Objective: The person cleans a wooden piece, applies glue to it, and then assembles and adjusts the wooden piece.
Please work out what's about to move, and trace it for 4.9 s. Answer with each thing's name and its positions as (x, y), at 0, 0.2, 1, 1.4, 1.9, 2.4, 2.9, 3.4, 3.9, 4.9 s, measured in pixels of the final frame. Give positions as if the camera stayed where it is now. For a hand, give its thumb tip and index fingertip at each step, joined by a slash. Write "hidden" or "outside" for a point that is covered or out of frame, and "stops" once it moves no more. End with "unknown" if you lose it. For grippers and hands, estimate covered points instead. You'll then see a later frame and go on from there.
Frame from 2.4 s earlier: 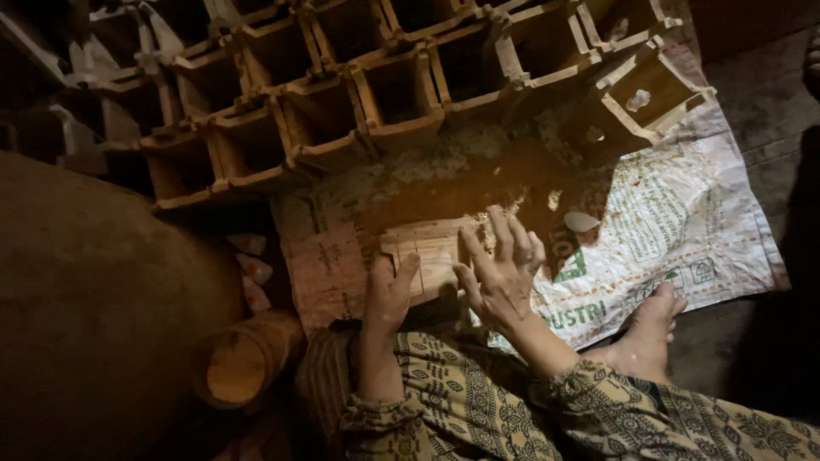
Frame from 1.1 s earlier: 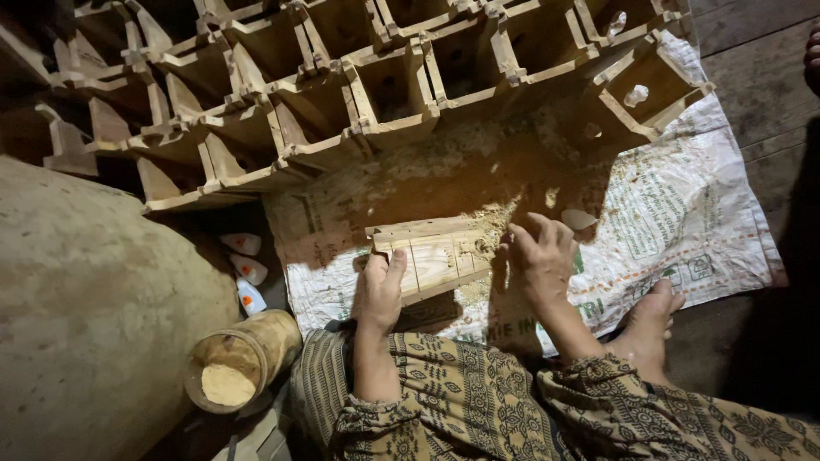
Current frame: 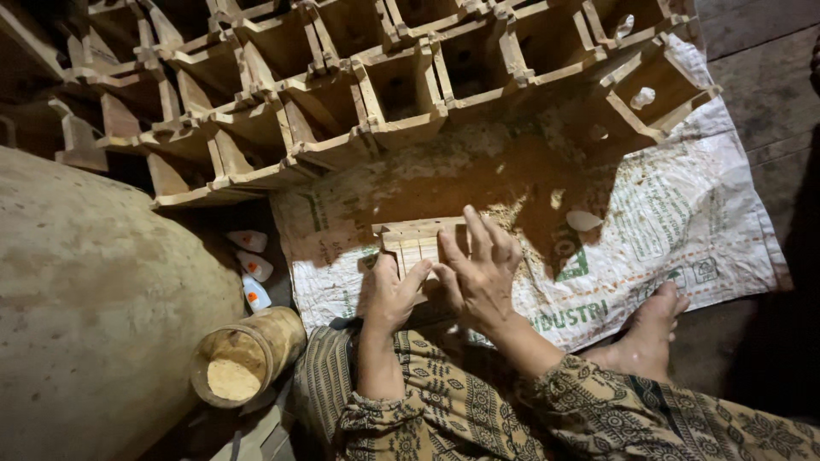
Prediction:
left hand: (425, 267)/(413, 250) (421, 271)/(413, 256) (420, 275)/(406, 251) (416, 273)/(404, 255) (394, 259)/(403, 257) (390, 258)/(404, 257) (387, 260)/(403, 251) (402, 263)/(393, 246) (397, 265)/(397, 257) (394, 272)/(394, 257)
right hand: (438, 263)/(441, 234) (436, 270)/(439, 240) (435, 271)/(440, 238) (455, 261)/(449, 246) (499, 250)/(503, 238) (481, 226)/(488, 232) (445, 257)/(448, 233) (417, 271)/(417, 243) (435, 265)/(433, 237) (440, 260)/(434, 242)

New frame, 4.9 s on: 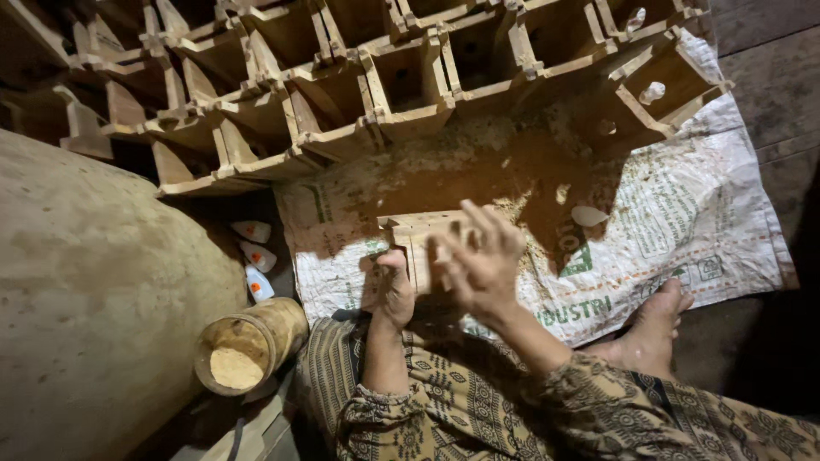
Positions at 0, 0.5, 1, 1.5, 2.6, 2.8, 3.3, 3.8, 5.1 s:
left hand: (399, 265)/(400, 251) (391, 262)/(397, 246) (391, 261)/(400, 242) (393, 258)/(404, 236) (393, 255)/(413, 228) (397, 260)/(414, 238) (396, 259)/(410, 243) (396, 258)/(406, 247) (394, 262)/(399, 231)
right hand: (446, 253)/(441, 236) (505, 242)/(505, 235) (458, 228)/(465, 232) (435, 257)/(433, 231) (416, 270)/(406, 240) (418, 267)/(408, 234) (438, 262)/(426, 236) (448, 267)/(441, 244) (436, 270)/(428, 238)

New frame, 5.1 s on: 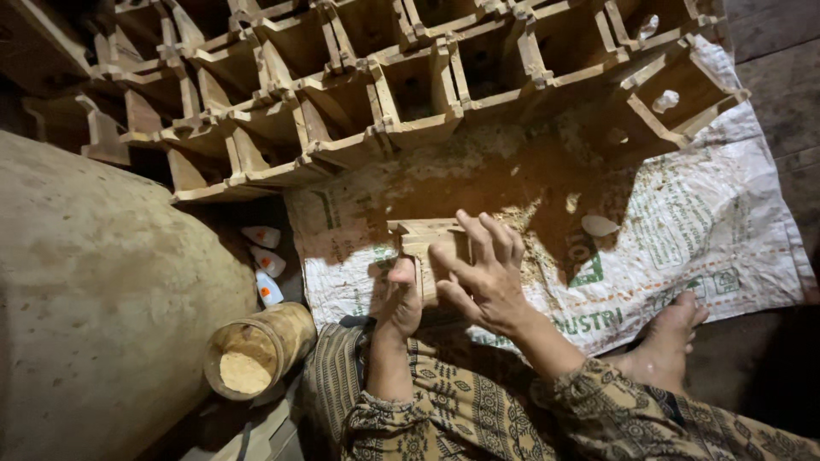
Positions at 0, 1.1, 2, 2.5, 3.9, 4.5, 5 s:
left hand: (401, 269)/(406, 238) (389, 269)/(401, 243) (394, 270)/(398, 256) (400, 267)/(399, 256) (375, 268)/(402, 251) (378, 270)/(392, 251) (382, 269)/(376, 253)
right hand: (441, 278)/(434, 246) (475, 266)/(470, 246) (515, 242)/(516, 240) (500, 242)/(509, 228) (505, 236)/(508, 229) (510, 234)/(513, 218) (506, 257)/(511, 255)

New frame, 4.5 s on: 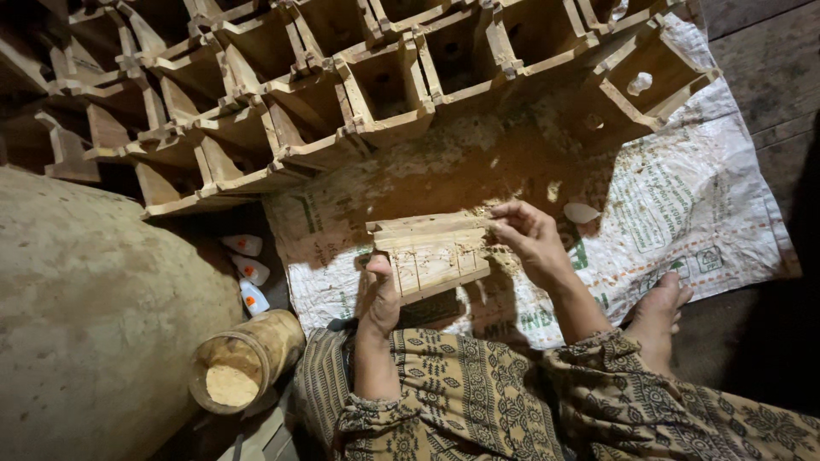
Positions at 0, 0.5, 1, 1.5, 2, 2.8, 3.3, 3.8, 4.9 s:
left hand: (365, 270)/(376, 250) (368, 268)/(360, 253) (361, 270)/(363, 255) (358, 270)/(374, 255) (363, 268)/(384, 252) (377, 269)/(390, 252) stops
right hand: (491, 226)/(493, 210) (491, 248)/(496, 246) (485, 230)/(489, 222) (534, 212)/(526, 186) (495, 197)/(488, 188) (475, 225)/(483, 216) (471, 230)/(476, 207) (483, 208)/(481, 195) (473, 233)/(476, 222)

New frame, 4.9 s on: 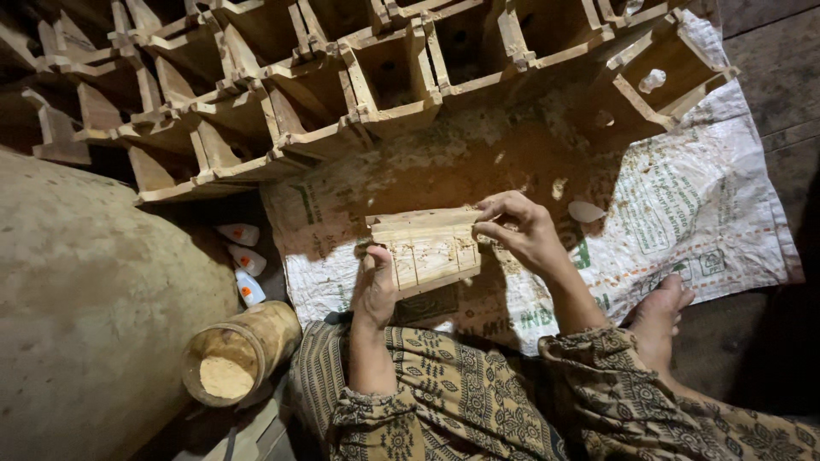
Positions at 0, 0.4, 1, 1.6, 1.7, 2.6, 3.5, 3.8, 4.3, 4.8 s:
tapered grooved wooden box piece: (427, 248) (426, 249) (433, 249) (426, 250) (425, 249) (430, 249) (387, 291) (417, 254) (419, 252) (427, 251)
left hand: (383, 263)/(382, 247) (375, 257)/(383, 244) (379, 257)/(387, 246) (383, 265)/(383, 247) (382, 262)/(384, 249) (385, 262)/(382, 247) (380, 315)/(358, 315) (414, 285)/(395, 265) (409, 279)/(392, 277) (421, 276)/(397, 262)
right hand: (479, 230)/(482, 219) (471, 227)/(479, 206) (510, 230)/(512, 226) (474, 214)/(478, 202) (468, 220)/(474, 200) (498, 222)/(496, 227) (444, 244)/(442, 246) (476, 226)/(476, 219) (469, 222)/(470, 205) (485, 219)/(482, 207)

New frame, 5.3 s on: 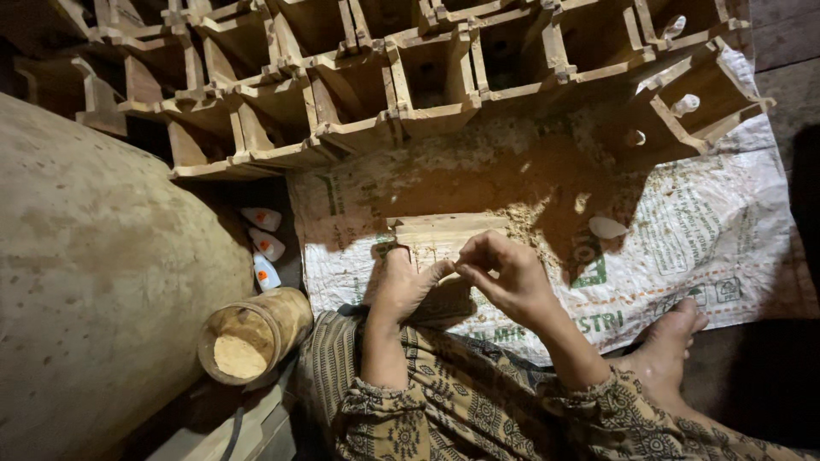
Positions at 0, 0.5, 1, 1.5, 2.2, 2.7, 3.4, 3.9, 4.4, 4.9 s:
right hand: (462, 272)/(461, 258) (546, 293)/(549, 292) (514, 241)/(512, 232) (505, 234)/(510, 230) (513, 218)/(509, 205) (515, 226)/(520, 228) (514, 214)/(513, 204) (527, 238)/(527, 238) (501, 225)/(506, 209) (505, 221)/(510, 210)

